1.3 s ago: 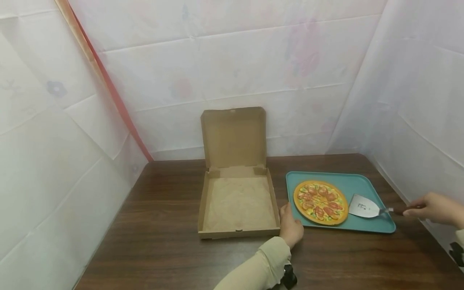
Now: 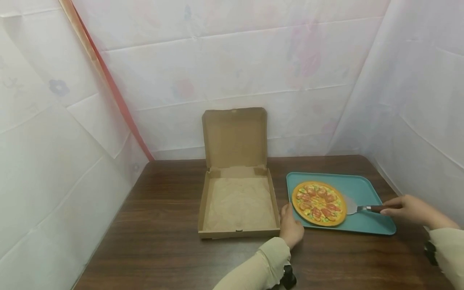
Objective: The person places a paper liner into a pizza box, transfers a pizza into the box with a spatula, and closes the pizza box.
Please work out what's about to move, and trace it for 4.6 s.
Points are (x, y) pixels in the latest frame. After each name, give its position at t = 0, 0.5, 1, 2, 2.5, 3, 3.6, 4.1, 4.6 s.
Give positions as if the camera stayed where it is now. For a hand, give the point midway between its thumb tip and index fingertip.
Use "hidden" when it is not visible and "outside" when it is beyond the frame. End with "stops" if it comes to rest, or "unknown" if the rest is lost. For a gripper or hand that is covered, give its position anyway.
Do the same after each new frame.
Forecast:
metal spatula with wooden handle: (368, 208) (366, 206) (359, 205) (353, 203) (349, 203) stops
left hand: (290, 211) (294, 213) (295, 213) (296, 213) (296, 212) (295, 212) (294, 218) (298, 231) (298, 224)
right hand: (377, 211) (373, 210) (366, 209) (358, 207) (353, 207) (352, 207) (352, 206) stops

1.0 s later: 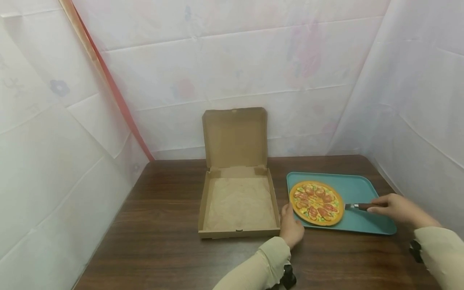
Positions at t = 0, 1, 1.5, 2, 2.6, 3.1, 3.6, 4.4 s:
metal spatula with wooden handle: (356, 206) (350, 204) (346, 204) stops
left hand: (290, 211) (291, 211) (292, 210) (291, 211) (290, 216) (293, 229) (293, 223) (272, 218)
right hand: (363, 210) (354, 208) (351, 208) (349, 208) (350, 207) (351, 205) stops

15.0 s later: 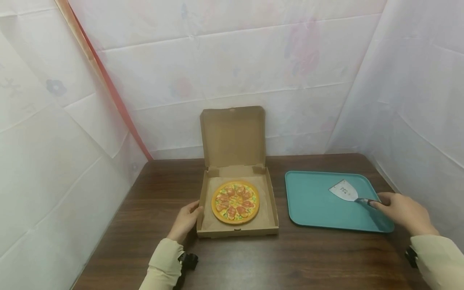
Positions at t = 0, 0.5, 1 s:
left hand: (194, 205) (192, 199) (187, 176)
right hand: (369, 200) (342, 177) (306, 160)

